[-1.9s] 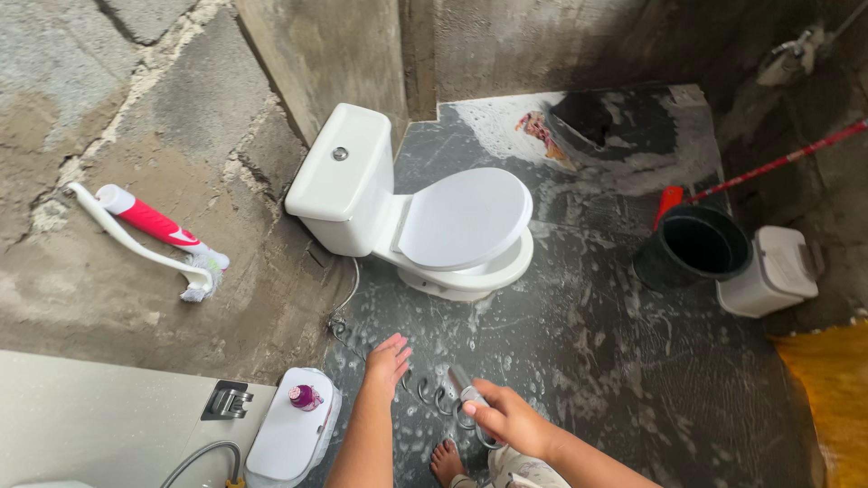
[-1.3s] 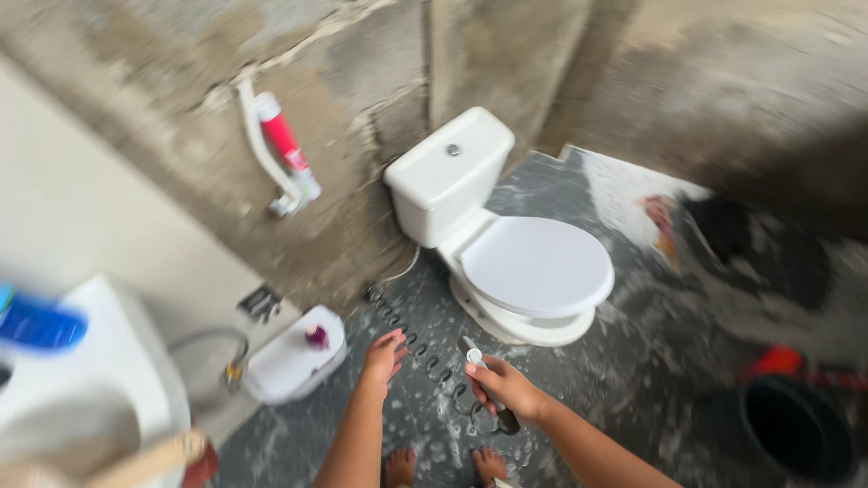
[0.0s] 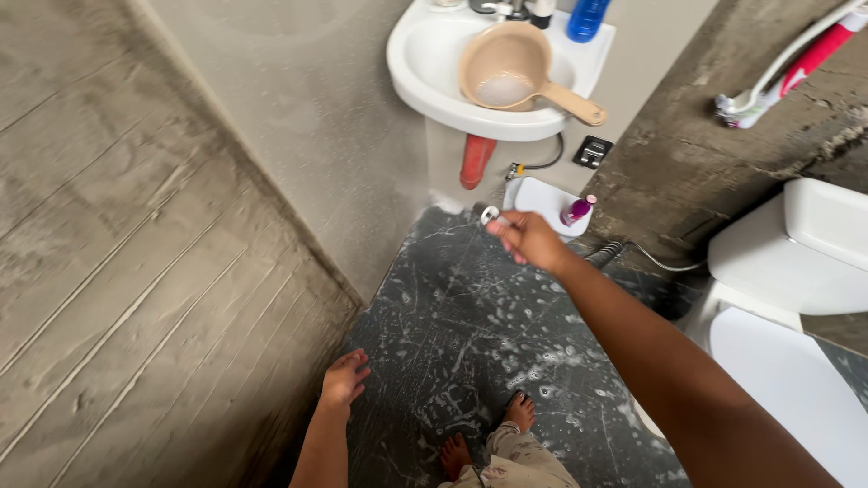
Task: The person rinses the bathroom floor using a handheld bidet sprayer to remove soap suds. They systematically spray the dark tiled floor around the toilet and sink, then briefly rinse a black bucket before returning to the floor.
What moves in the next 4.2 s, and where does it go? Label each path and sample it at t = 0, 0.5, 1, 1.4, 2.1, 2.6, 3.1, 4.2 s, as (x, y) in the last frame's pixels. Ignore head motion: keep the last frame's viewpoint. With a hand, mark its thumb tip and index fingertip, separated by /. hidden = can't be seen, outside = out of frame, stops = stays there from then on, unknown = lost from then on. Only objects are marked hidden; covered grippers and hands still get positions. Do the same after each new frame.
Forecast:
gray handheld bidet sprayer with coiled hose: (496, 218) (482, 216) (486, 223) (472, 244) (474, 237) (481, 221) (489, 228) (504, 343)
left hand: (357, 356)/(363, 351) (358, 364)/(366, 359) (368, 360)/(376, 355) (366, 361)/(374, 356) (365, 367)/(372, 361) (365, 369)/(373, 363) stops
right hand: (489, 226)/(490, 236) (480, 220)/(472, 231) (481, 226)/(476, 239) (462, 246)/(455, 257) (458, 246)/(464, 242) (474, 232)/(487, 246) (480, 237)/(489, 245) (498, 362)/(506, 340)

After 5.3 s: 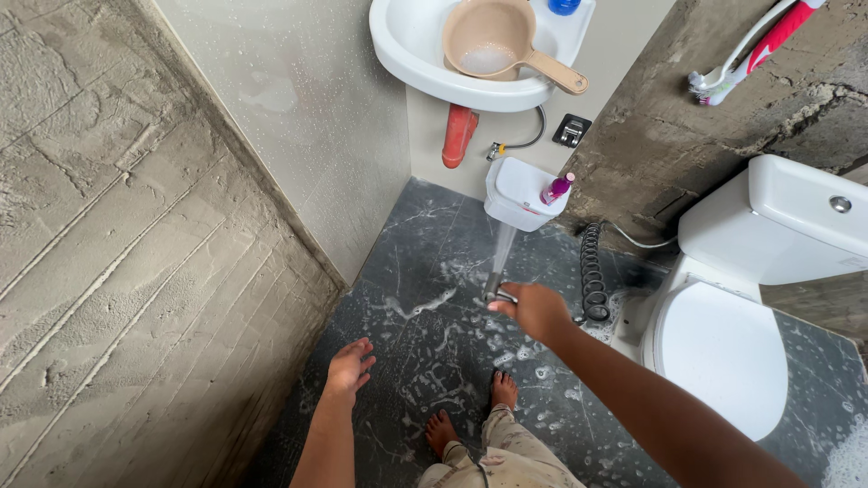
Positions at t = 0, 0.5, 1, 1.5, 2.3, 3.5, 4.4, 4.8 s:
gray handheld bidet sprayer with coiled hose: (499, 294) (487, 311) (491, 218) (481, 232) (470, 298) (470, 366) (429, 331) (423, 324)
right hand: (489, 313)/(497, 300) (485, 318)/(485, 313) (478, 207)/(470, 216) (464, 227)/(457, 238) (467, 308)/(473, 310) (469, 387)/(467, 365) (427, 349)/(432, 332) (419, 342)/(424, 322)

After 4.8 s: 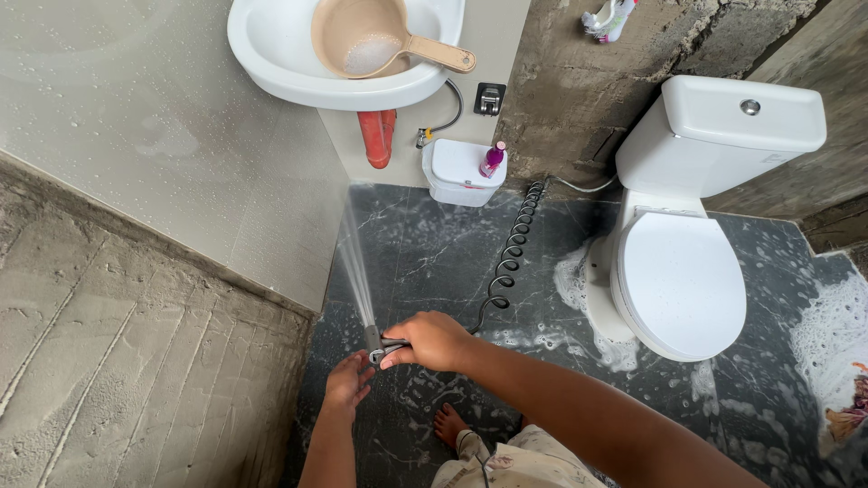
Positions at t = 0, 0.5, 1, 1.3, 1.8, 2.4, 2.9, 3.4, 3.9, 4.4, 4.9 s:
gray handheld bidet sprayer with coiled hose: (384, 350) (398, 362) (426, 380) (391, 378) (476, 343) (435, 264) (364, 229) (286, 197) (330, 217) (354, 242) (387, 253)
left hand: (356, 358)/(365, 353) (357, 359)/(366, 353) (358, 359)/(368, 354) (358, 358)/(368, 353) (363, 354)/(372, 349) (348, 359)/(358, 353) (291, 409)/(301, 399) (318, 406)/(319, 398) (378, 395)/(376, 390) (447, 429)/(441, 423) (507, 416)/(496, 413)
right hand: (383, 371)/(386, 345) (398, 386)/(405, 365) (422, 399)/(424, 377) (396, 404)/(399, 379) (468, 358)/(474, 345) (431, 276)/(442, 283) (338, 225)/(349, 241) (260, 203)/(281, 215) (304, 223)/(326, 232) (329, 253)/(348, 261) (369, 266)/(389, 271)

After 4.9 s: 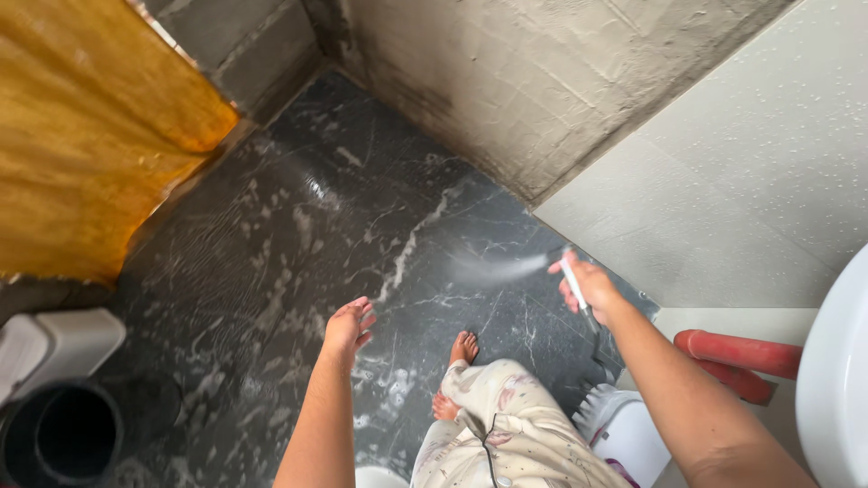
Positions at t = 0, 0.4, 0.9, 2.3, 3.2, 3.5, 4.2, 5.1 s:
gray handheld bidet sprayer with coiled hose: (571, 281) (551, 302) (587, 287) (550, 213) (501, 171) (510, 149) (495, 142) (485, 156)
left hand: (358, 306)/(366, 299) (338, 365)/(348, 353) (359, 373)/(367, 362) (537, 230)/(540, 230) (511, 170)/(504, 173) (523, 151)/(516, 157) (508, 145)/(499, 149) (497, 156)/(490, 156)
right hand: (566, 254)/(550, 273) (543, 277)/(530, 298) (578, 259)/(568, 277) (537, 180)/(527, 201) (512, 152)/(489, 165) (589, 181)/(574, 193) (568, 222)/(569, 226) (541, 214)/(541, 218)

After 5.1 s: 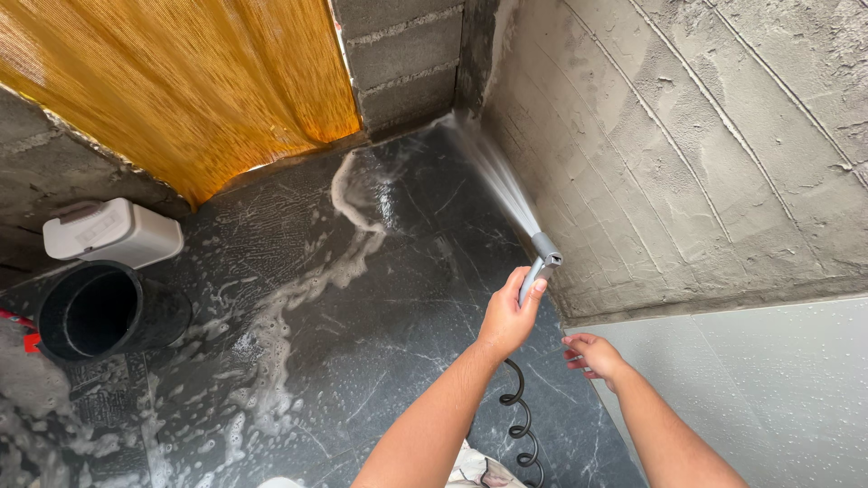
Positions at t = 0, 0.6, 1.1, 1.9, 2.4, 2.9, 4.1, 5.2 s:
gray handheld bidet sprayer with coiled hose: (534, 275) (517, 269) (471, 263) (527, 271) (538, 284) (525, 268) (507, 241) (533, 245)
left hand: (543, 282)/(539, 277) (525, 275)/(522, 271) (477, 268)/(481, 268) (532, 279)/(534, 277) (543, 293)/(545, 287) (531, 276)/(530, 271) (514, 244)/(519, 245) (538, 252)/(543, 252)
right hand: (565, 341)/(563, 344) (565, 326)/(560, 329) (533, 213)/(523, 212) (540, 221)/(528, 222) (538, 205)/(521, 205) (540, 220)/(533, 220) (512, 234)/(493, 235) (542, 236)/(524, 242)

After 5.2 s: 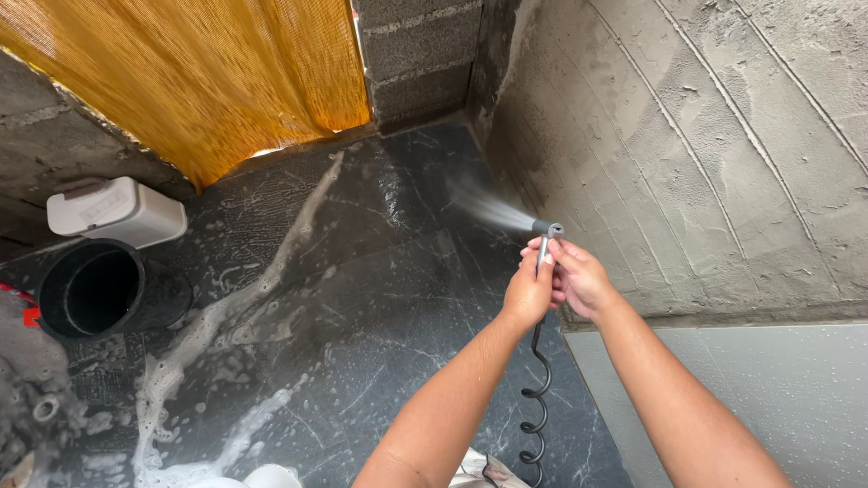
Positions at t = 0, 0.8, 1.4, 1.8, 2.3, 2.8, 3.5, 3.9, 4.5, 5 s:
gray handheld bidet sprayer with coiled hose: (544, 249) (538, 248) (501, 226) (494, 192) (512, 126) (507, 101) (459, 116) (450, 106) (425, 98) (420, 101)
left hand: (550, 257)/(554, 257) (543, 255)/(549, 252) (506, 233)/(510, 235) (469, 221)/(468, 232) (400, 203)/(399, 211) (406, 201)/(405, 210) (399, 218)/(398, 226) (390, 226)/(390, 235) unknown
right hand: (555, 241)/(535, 246) (544, 241)/(527, 244) (506, 219)/(493, 226) (495, 166)/(482, 173) (516, 98)/(503, 106) (507, 73)/(491, 87) (450, 91)/(435, 110) (444, 77)/(427, 96) (419, 64)/(400, 87) (413, 71)/(395, 93)

